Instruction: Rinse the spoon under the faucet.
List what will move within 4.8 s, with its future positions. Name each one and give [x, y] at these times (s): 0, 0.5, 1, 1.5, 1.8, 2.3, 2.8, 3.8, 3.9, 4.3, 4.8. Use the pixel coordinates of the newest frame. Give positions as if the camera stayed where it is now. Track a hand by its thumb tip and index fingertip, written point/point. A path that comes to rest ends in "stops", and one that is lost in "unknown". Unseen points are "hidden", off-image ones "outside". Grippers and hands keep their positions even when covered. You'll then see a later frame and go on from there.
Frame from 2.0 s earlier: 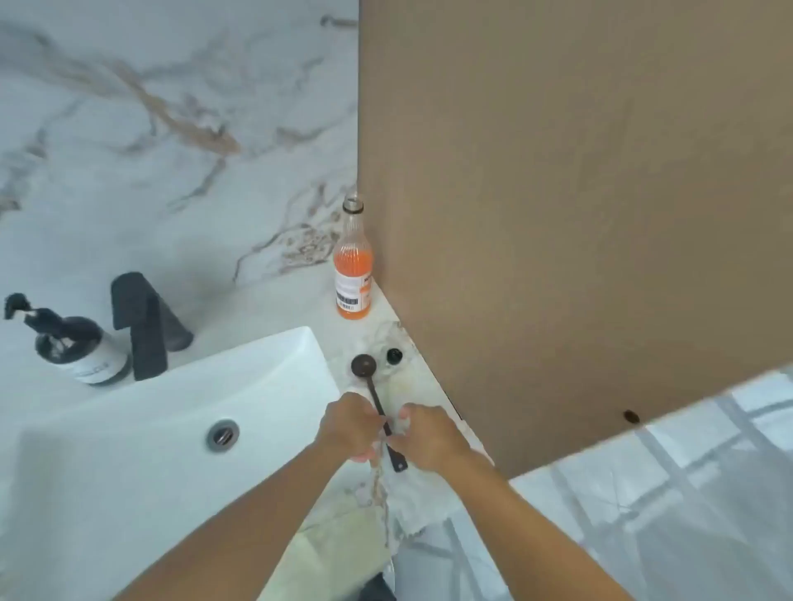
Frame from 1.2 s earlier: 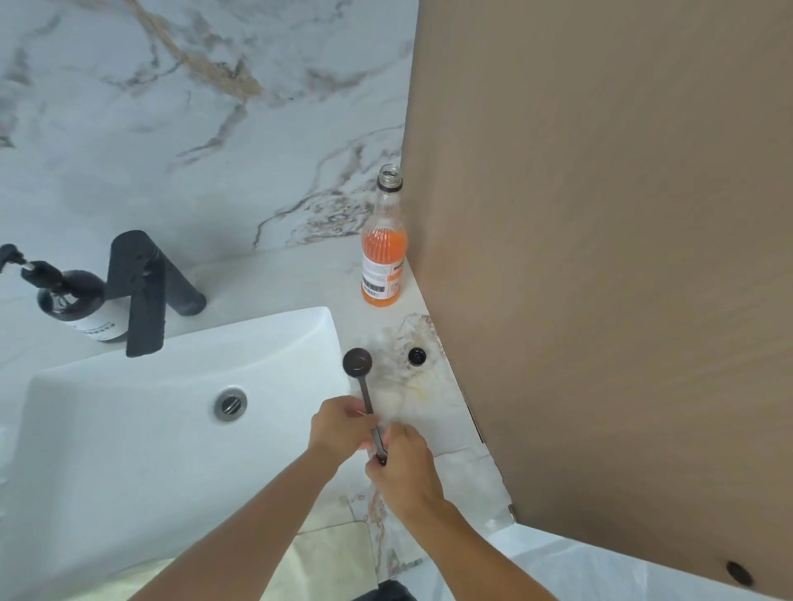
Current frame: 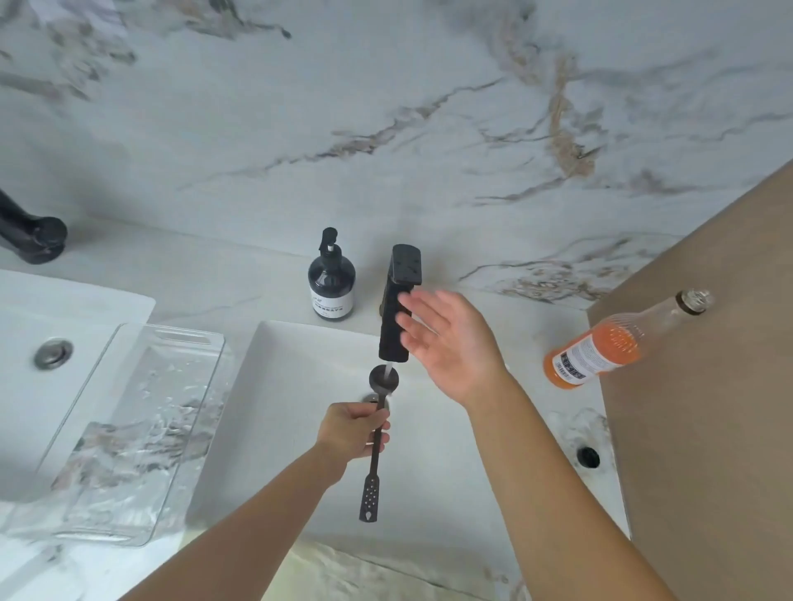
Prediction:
dark long-handled spoon: [377, 442] [363, 429] [376, 430] [406, 409] [444, 391] [434, 385] [432, 384] [431, 426] [428, 416] [413, 448] [440, 429]
left hand: [385, 416]/[389, 420] [379, 387]/[384, 403] [380, 367]/[388, 392] [366, 359]/[380, 371] [394, 377]/[391, 384] [388, 364]/[386, 369] [385, 377]/[403, 368] [392, 347]/[380, 369] [397, 343]/[390, 361] [385, 333]/[384, 356] [405, 357]/[403, 357]
right hand: [429, 295]/[409, 298] [377, 374]/[379, 367] [389, 369]/[383, 364] [384, 370]/[381, 394] [407, 373]/[420, 402] [400, 365]/[426, 382] [401, 367]/[427, 388] [402, 381]/[412, 408] [405, 379]/[410, 409] [393, 385]/[416, 417] [414, 385]/[426, 412]

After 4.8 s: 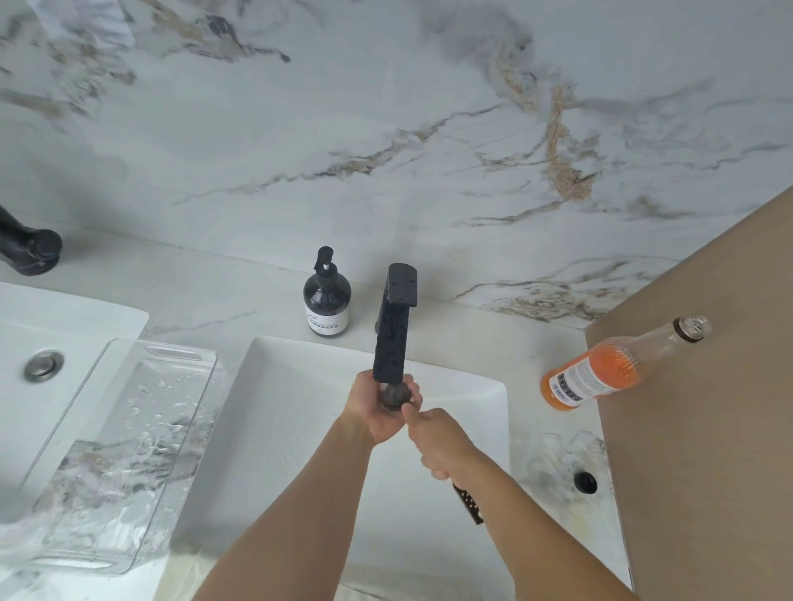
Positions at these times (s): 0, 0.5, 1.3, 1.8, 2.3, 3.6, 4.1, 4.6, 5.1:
dark long-handled spoon: [434, 454] [407, 465] [348, 428] [397, 389] [365, 405] [348, 393] [325, 387] [406, 395] [444, 401]
left hand: [400, 378]/[397, 378] [395, 395]/[395, 413] [361, 415]/[359, 440] [368, 402]/[377, 407] [338, 427]/[344, 436] [303, 408]/[307, 409] [261, 368]/[273, 382] [340, 377]/[351, 393] [388, 383]/[400, 381]
right hand: [409, 406]/[420, 435] [399, 423]/[382, 455] [371, 378]/[374, 371] [420, 380]/[417, 373] [389, 391]/[386, 386] [410, 376]/[398, 385] [386, 394]/[382, 382] [470, 406]/[466, 394] [505, 427]/[498, 416]

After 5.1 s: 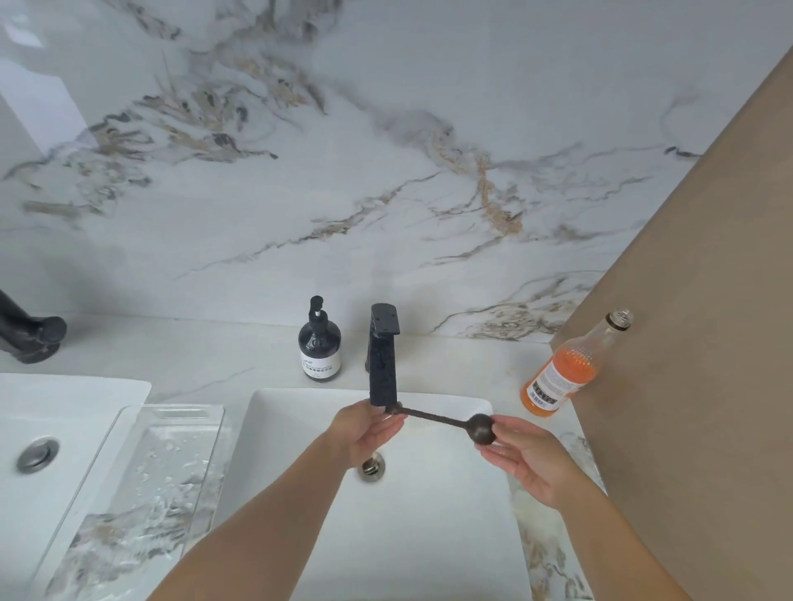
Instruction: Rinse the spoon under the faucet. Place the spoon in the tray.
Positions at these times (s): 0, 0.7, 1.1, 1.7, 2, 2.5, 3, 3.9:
dark long-handled spoon: [436, 418] [341, 429] [339, 456] [421, 516] [395, 506] [330, 529] [180, 490] [140, 499]
left hand: [385, 410]/[395, 407] [284, 427]/[297, 430] [288, 455]/[306, 449] outside/[405, 583] [359, 564]/[359, 598] [330, 600]/outside [173, 563]/[161, 577] [110, 575]/[130, 544]
right hand: [493, 430]/[485, 423] [399, 369]/[381, 350] [374, 440]/[384, 461] [421, 499]/[419, 512] [405, 498]/[403, 496] [315, 541]/[314, 549] [168, 498]/[192, 496] [138, 533]/[118, 531]

